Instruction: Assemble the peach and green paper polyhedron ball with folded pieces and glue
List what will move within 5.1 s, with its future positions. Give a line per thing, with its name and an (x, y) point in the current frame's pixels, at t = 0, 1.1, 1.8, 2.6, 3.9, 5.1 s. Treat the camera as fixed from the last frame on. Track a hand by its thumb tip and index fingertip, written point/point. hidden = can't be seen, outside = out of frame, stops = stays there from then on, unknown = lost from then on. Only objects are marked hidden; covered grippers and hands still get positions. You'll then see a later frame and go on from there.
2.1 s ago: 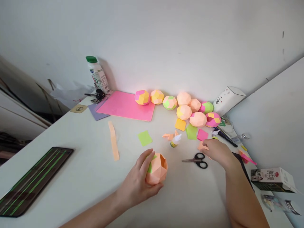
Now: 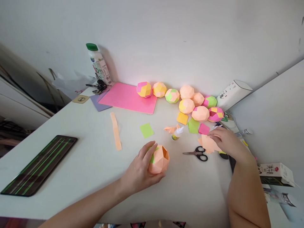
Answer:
peach and green open paper polyhedron ball: (159, 160) (159, 159) (158, 160) (157, 161) (163, 165) (169, 179)
peach paper square: (210, 143) (201, 158) (172, 172) (169, 176) (201, 172) (214, 165)
left hand: (160, 170)/(159, 144) (159, 170)/(159, 144) (159, 170)/(160, 147) (160, 171)/(161, 148) (166, 191)/(162, 147) (168, 132)/(168, 130)
right hand: (212, 134)/(207, 137) (193, 146)/(195, 151) (169, 158)/(167, 163) (166, 161)/(164, 167) (193, 154)/(192, 154) (202, 149)/(202, 149)

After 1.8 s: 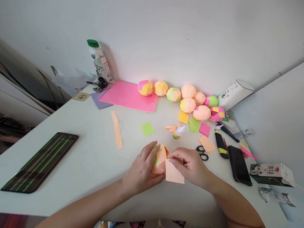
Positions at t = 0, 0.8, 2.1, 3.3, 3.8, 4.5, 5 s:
peach and green open paper polyhedron ball: (160, 159) (159, 160) (165, 164) (171, 178) (171, 178) (168, 179) (165, 177)
peach paper square: (174, 172) (172, 175) (204, 170) (213, 163) (205, 174) (191, 192) (186, 191)
left hand: (161, 169)/(162, 146) (161, 170)/(163, 147) (167, 189)/(164, 146) (169, 131)/(169, 129) (173, 135)/(177, 130) (165, 187)/(171, 163) (164, 187)/(169, 175)
right hand: (171, 157)/(169, 162) (168, 160)/(166, 166) (196, 154)/(195, 154) (205, 149)/(204, 149) (196, 161)/(193, 158) (179, 180)/(176, 177) (176, 180)/(173, 177)

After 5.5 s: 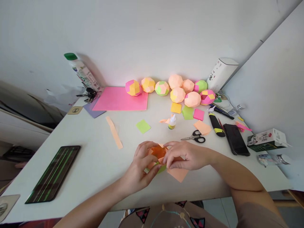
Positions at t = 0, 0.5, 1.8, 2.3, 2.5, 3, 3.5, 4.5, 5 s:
peach and green open paper polyhedron ball: (158, 159) (158, 162) (147, 182) (148, 182) (147, 181) (148, 180) (146, 179) (153, 177) (155, 178)
peach paper square: (178, 172) (176, 166) (160, 156) (161, 152) (161, 152) (163, 152) (162, 158) (180, 150) (180, 142)
left hand: (158, 163)/(159, 165) (155, 161)/(157, 167) (156, 161)/(150, 168) (155, 161)/(152, 167) (155, 161)/(152, 168) (156, 160)/(153, 168) (155, 161)/(152, 167) (157, 165)/(153, 172) (158, 168)/(157, 174)
right hand: (169, 168)/(169, 172) (167, 158)/(165, 159) (162, 170)/(160, 171) (161, 170)/(160, 173) (162, 171)/(159, 173) (164, 173)/(160, 174) (166, 175)/(160, 177) (169, 156)/(166, 157) (164, 172)/(162, 168)

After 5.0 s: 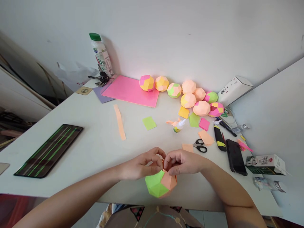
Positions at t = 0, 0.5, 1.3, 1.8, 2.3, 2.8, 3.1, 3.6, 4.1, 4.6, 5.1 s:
right hand: (168, 175)/(165, 170) (165, 177)/(164, 169) (167, 174)/(165, 177) (166, 174)/(164, 175) (165, 174)/(164, 175) (166, 174)/(165, 176) (166, 173)/(166, 177) (166, 172)/(166, 174) (165, 172)/(164, 174) (162, 171)/(160, 171) (162, 171)/(161, 170)

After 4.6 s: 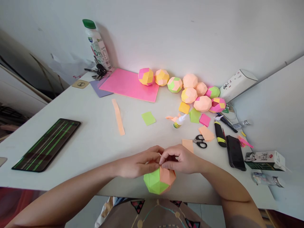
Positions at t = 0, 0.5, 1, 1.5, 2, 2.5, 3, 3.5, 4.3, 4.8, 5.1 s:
peach and green open paper polyhedron ball: (160, 177) (160, 176) (161, 179) (163, 152) (162, 142) (162, 145) (163, 145) (165, 145) (163, 143) (160, 147) (161, 147)
left hand: (161, 166)/(165, 170) (162, 168)/(161, 171) (162, 168)/(157, 163) (159, 140)/(160, 140) (160, 141)/(162, 133) (159, 144)/(160, 134) (159, 144)/(160, 135) (157, 141)/(165, 137) (155, 142)/(165, 134) (150, 135)/(156, 129) (159, 155)/(164, 147)
right hand: (162, 166)/(160, 167) (161, 166)/(160, 165) (161, 172)/(162, 167) (169, 149)/(176, 150) (165, 153)/(168, 148) (166, 152)/(169, 146) (167, 151)/(167, 144) (182, 139)/(177, 141) (175, 135)/(167, 131) (167, 145)/(163, 134) (165, 153)/(161, 143)

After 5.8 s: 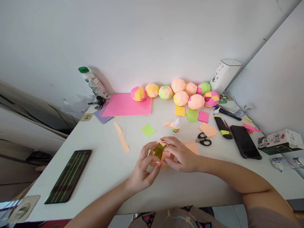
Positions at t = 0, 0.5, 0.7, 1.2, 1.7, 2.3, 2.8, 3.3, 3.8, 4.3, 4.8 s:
peach and green open paper polyhedron ball: (160, 156) (163, 156) (165, 158) (161, 164) (158, 166) (159, 167) stops
white glue bottle with yellow label: (177, 125) (177, 125) (177, 126) (178, 139) (181, 154) (181, 166) (182, 173) (176, 173) (177, 169) (175, 174) (174, 172)
left hand: (159, 162)/(162, 164) (156, 153)/(157, 160) (157, 153)/(157, 161) (157, 150)/(156, 160) (155, 151)/(155, 162) (157, 155)/(158, 165) (159, 158)/(159, 168) stops
right hand: (166, 160)/(163, 157) (181, 128)/(183, 115) (176, 131)/(175, 121) (183, 145)/(174, 133) (186, 159)/(174, 151) (186, 169)/(175, 163) (190, 176)/(176, 173) (178, 186)/(170, 167) (177, 179)/(170, 163) (177, 192)/(169, 169) (176, 192)/(169, 164)

